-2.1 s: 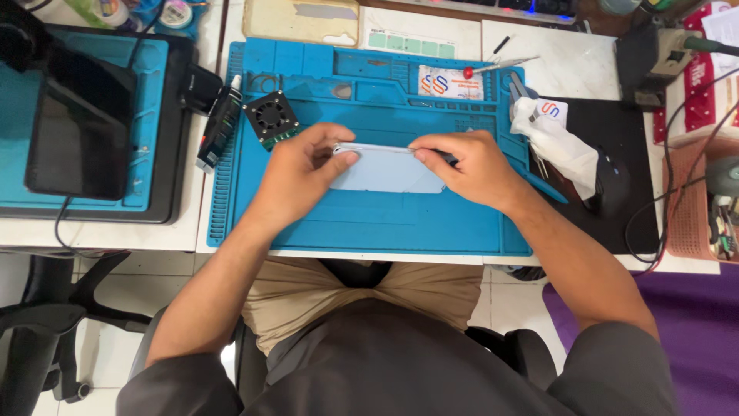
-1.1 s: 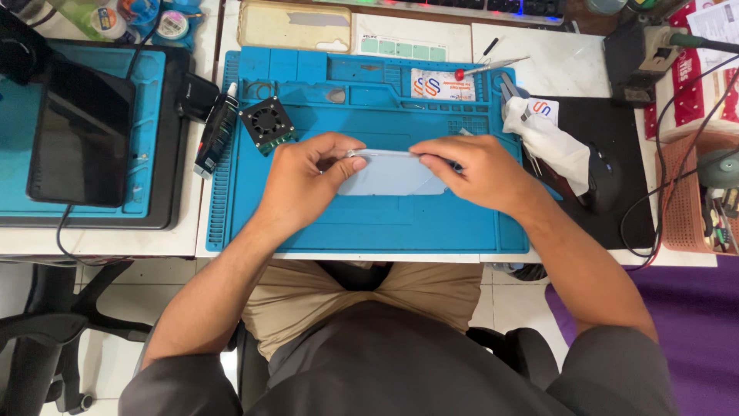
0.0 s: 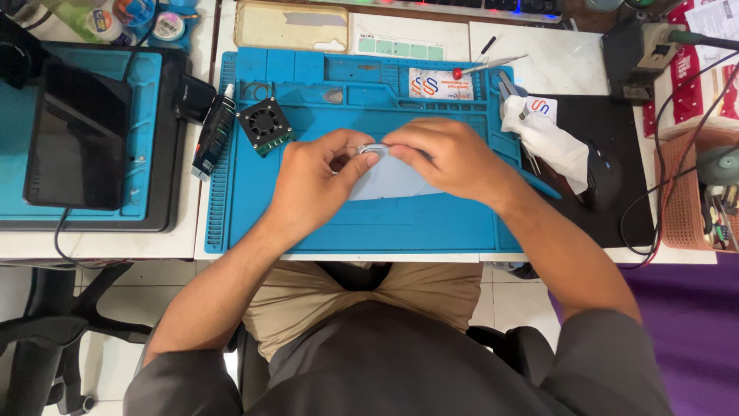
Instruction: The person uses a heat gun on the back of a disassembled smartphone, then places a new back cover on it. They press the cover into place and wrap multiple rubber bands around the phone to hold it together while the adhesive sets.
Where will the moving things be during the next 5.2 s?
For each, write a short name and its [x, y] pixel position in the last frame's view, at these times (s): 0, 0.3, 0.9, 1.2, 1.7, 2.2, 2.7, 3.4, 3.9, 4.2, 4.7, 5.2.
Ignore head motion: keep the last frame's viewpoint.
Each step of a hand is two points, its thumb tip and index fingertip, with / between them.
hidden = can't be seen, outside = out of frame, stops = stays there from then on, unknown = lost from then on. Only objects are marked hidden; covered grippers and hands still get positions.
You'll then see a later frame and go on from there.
light blue smartphone: [390, 173] [394, 160] [392, 149] [397, 152] [392, 148] [402, 134] [397, 160] [387, 173] [382, 174] [379, 172] [389, 150] [394, 149]
left hand: [374, 157]/[369, 143] [370, 149]/[365, 122] [379, 135]/[381, 114] [394, 144]/[397, 123] [384, 132]/[392, 112] [381, 138]/[387, 116] [384, 164]/[393, 150] [371, 173]/[374, 162] [365, 177]/[364, 159] [361, 172]/[360, 157] [369, 109]/[370, 84] [367, 117]/[372, 95]
right hand: [394, 154]/[389, 143] [400, 132]/[398, 120] [423, 137]/[422, 120] [414, 141]/[432, 132] [429, 134]/[416, 116] [453, 114]/[442, 96] [428, 153]/[419, 141] [402, 168]/[401, 160] [423, 174]/[409, 161] [399, 169]/[401, 160] [427, 147]/[412, 130] [412, 137]/[413, 138]

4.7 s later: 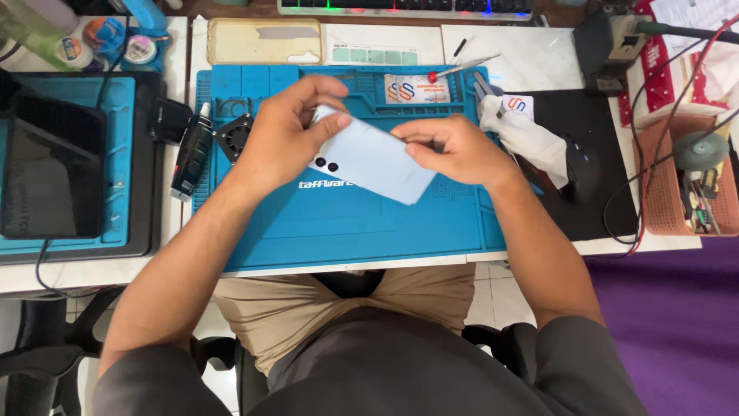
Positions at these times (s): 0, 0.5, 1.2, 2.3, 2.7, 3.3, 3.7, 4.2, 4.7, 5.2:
light blue smartphone: [372, 156] [377, 155] [377, 163] [375, 159] [374, 158] [376, 157] [364, 140] [362, 139] [374, 149] [355, 127]
left hand: [348, 118]/[347, 93] [348, 126]/[350, 103] [362, 144]/[349, 111] [361, 148]/[346, 112] [360, 147]/[345, 111] [360, 143]/[345, 110] [342, 126]/[323, 91] [340, 123]/[322, 87] [350, 133]/[332, 98] [325, 110]/[301, 78]
right hand: [409, 151]/[393, 135] [394, 142]/[395, 143] [385, 124]/[387, 143] [402, 101]/[399, 115] [383, 123]/[384, 119] [388, 141]/[404, 136] [420, 148]/[397, 123] [419, 145]/[400, 112] [399, 130]/[392, 113] [420, 117]/[410, 109]

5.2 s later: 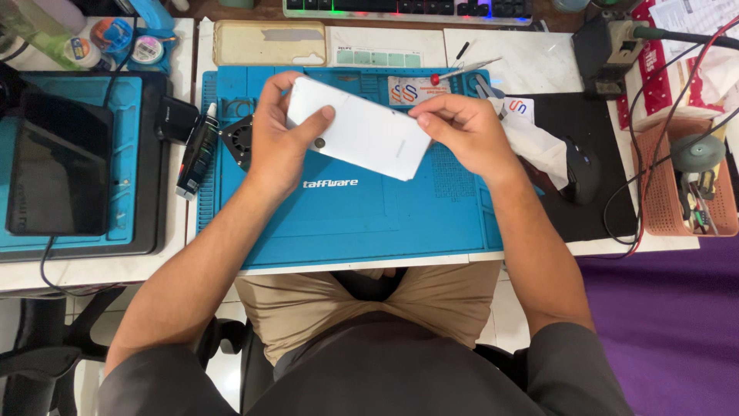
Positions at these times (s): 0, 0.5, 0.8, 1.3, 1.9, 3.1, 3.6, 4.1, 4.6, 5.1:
light blue smartphone: [358, 128] [370, 139] [381, 158] [379, 156] [381, 156] [366, 160] [342, 169] [342, 171] [347, 170] [353, 169]
left hand: [329, 111]/[305, 80] [346, 126]/[325, 92] [370, 146]/[355, 114] [368, 145]/[352, 111] [368, 145]/[354, 111] [345, 147]/[340, 120] [324, 147]/[313, 141] [325, 151]/[328, 142] [329, 150]/[333, 140] [336, 151]/[339, 142]
right hand: [423, 119]/[413, 111] [403, 135]/[395, 122] [383, 135]/[391, 133] [381, 131]/[380, 126] [386, 114]/[395, 120] [484, 152]/[484, 152] [566, 270]/[562, 267] outside outside outside

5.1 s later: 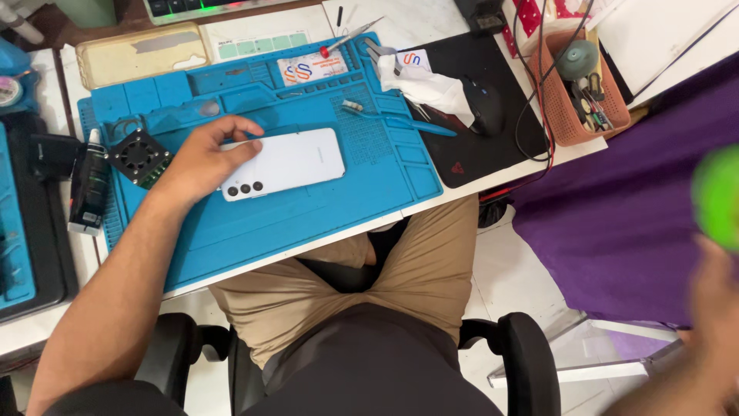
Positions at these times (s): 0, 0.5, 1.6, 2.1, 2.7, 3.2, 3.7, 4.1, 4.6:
light blue smartphone: [282, 163] [290, 163] [305, 163] [294, 132] [245, 83] [265, 98] [293, 103] [297, 100] [352, 155]
green bowl of rubber bands: [718, 196] [440, 19] stops
yellow rubber band: hidden hidden [467, 7] [457, 6] [312, 114] [314, 136] [285, 153] [276, 138] [303, 115]
left hand: [258, 149]/[259, 140] [269, 148]/[269, 139] [288, 204]/[295, 154] [281, 180]/[279, 132] [220, 120]/[261, 91] [231, 140]/[275, 99] [291, 154]/[259, 120] [293, 161]/[243, 104] [322, 196]/[301, 141]
right hand: [668, 243]/[682, 237] [445, 57]/[444, 37] outside outside [303, 91]/[294, 84] [329, 62]/[289, 72] [336, 181]/[297, 149] [299, 112]/[288, 110] [296, 69]/[300, 77]

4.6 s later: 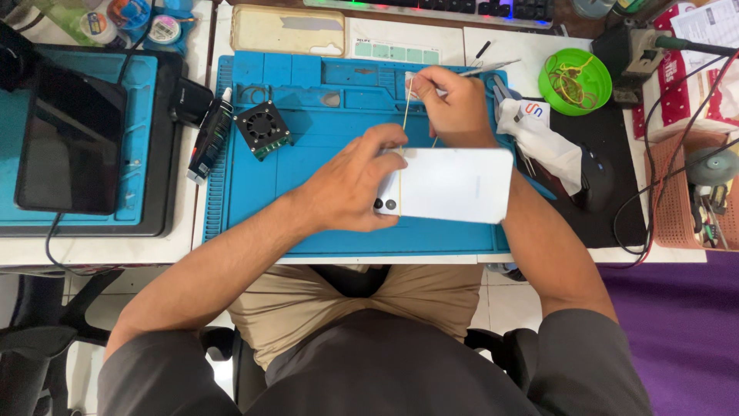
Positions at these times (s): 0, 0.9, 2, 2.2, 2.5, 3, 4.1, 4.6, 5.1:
light blue smartphone: [442, 185] [366, 74] [385, 188] [398, 138] [398, 111] [392, 111] [392, 194] [390, 127] [396, 112]
yellow rubber band: [405, 129] [400, 145] [409, 155] [393, 147] [384, 127] [395, 143] [435, 196] [386, 140] [383, 128]
left hand: [394, 211]/[404, 158] [347, 124]/[340, 85] [344, 218]/[370, 174] [373, 188]/[382, 114] [378, 169]/[372, 91] [373, 168]/[390, 101] [319, 217]/[397, 179] [371, 182]/[373, 100] [385, 173]/[376, 91]
right hand: [412, 83]/[411, 92] [451, 187]/[443, 193] [508, 148]/[408, 160] [421, 185]/[392, 150] [407, 162]/[396, 162] [425, 171]/[423, 168] [575, 161]/[453, 149] [415, 187]/[394, 162] [415, 163]/[414, 164]

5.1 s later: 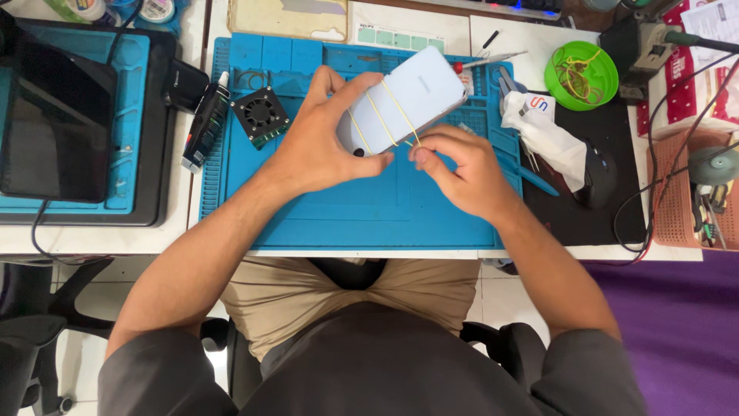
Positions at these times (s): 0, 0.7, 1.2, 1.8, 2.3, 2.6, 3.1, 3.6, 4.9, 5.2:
light blue smartphone: [400, 103] [401, 105] [399, 139] [393, 140] [382, 145] [376, 107] [351, 101] [353, 107] [399, 139] [410, 175]
yellow rubber band: [386, 119] [380, 118] [388, 141] [384, 140] [387, 157] [352, 124] [352, 108] [353, 115] [384, 150] [394, 183]
yellow rubber band: hidden hidden hidden hidden hidden hidden [576, 66] hidden [412, 172] [417, 170]
left hand: [386, 165]/[379, 80] [379, 161]/[369, 74] [365, 171]/[388, 102] [365, 168]/[383, 101] [363, 179]/[402, 126] [368, 157]/[377, 89] [339, 84]/[369, 85] [335, 77]/[382, 89] [392, 186]/[398, 102] [390, 214]/[419, 140]
right hand: [417, 155]/[416, 157] [430, 162]/[456, 57] [402, 173]/[400, 106] [396, 178]/[404, 108] [389, 184]/[404, 98] [556, 62]/[559, 56] [592, 67]/[591, 67] [560, 39]/[562, 22] [444, 179]/[443, 151] [430, 126]/[431, 112]

